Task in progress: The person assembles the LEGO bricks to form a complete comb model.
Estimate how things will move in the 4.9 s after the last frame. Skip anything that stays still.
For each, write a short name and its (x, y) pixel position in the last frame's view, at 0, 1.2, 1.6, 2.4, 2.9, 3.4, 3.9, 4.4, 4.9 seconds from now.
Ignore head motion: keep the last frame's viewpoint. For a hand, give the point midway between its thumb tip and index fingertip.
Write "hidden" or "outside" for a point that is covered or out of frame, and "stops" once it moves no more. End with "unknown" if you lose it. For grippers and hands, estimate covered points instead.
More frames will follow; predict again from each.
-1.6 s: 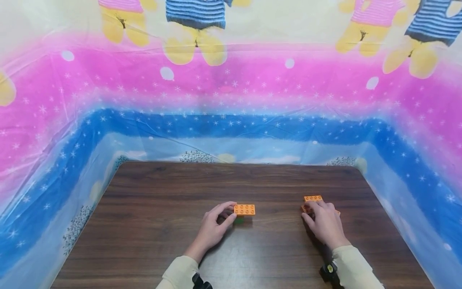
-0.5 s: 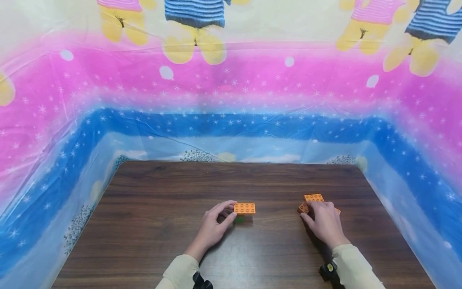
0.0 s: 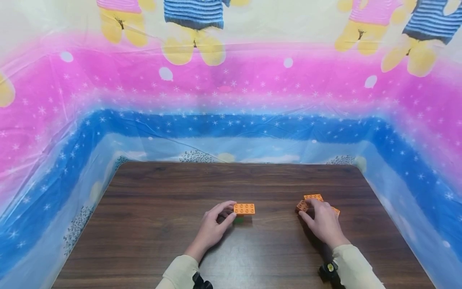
brown square LEGO brick: (302, 206) (284, 204) (278, 203) (267, 201) (258, 200) (251, 201) (246, 203) (242, 204) (241, 204)
right hand: (295, 204) (277, 203) (272, 202) (262, 198) (252, 198) (246, 199) (241, 201) (237, 202) (236, 203)

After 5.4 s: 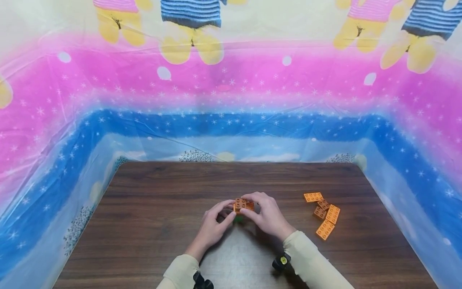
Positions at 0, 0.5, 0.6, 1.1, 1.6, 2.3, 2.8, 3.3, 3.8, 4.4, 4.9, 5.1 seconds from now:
right hand: (235, 202) (235, 203) (235, 203) (235, 203) (235, 202) (234, 202) (237, 201) (237, 202) (237, 202) (242, 201) (268, 204) (278, 207)

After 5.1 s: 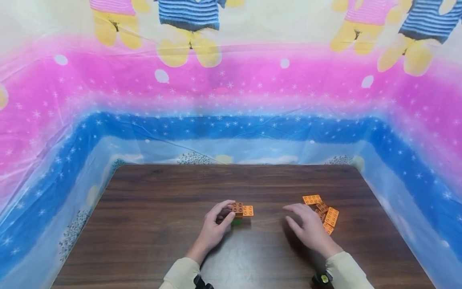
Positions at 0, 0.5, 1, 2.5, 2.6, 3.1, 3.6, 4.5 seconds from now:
orange rectangular LEGO plate: (328, 230) (328, 230) (328, 230) (320, 230) (320, 230) (319, 230) (317, 228) (305, 218)
right hand: (277, 209) (299, 215) (314, 222) (310, 226) (310, 226) (309, 228) (307, 223) (295, 216)

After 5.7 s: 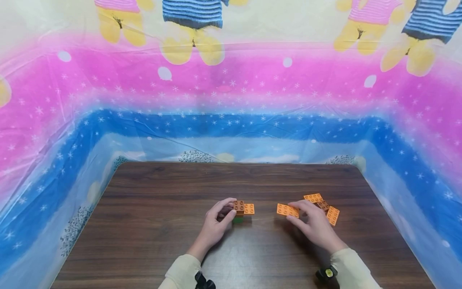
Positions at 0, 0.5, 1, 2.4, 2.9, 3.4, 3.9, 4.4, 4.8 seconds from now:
orange rectangular LEGO plate: (288, 210) (281, 207) (275, 206) (254, 202) (248, 203) stops
right hand: (280, 207) (274, 205) (267, 203) (248, 200) (243, 201) (240, 203) stops

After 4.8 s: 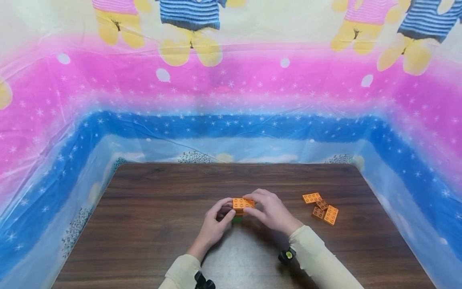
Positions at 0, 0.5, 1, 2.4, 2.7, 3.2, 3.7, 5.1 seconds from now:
right hand: (238, 201) (238, 201) (238, 202) (238, 202) (238, 202) (239, 201) (251, 197) (301, 208)

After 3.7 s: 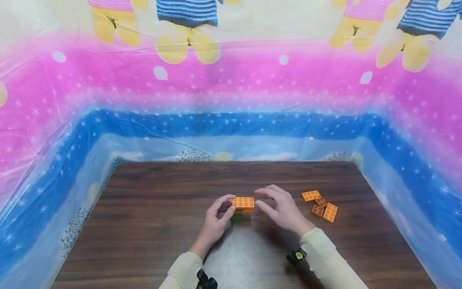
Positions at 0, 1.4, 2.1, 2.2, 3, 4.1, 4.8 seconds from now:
brown square LEGO brick: (318, 210) (318, 210) (318, 211) (318, 211) (318, 212) (311, 206) (299, 204)
right hand: (250, 195) (300, 206) (305, 208) (305, 208) (306, 209) (299, 203) (289, 200)

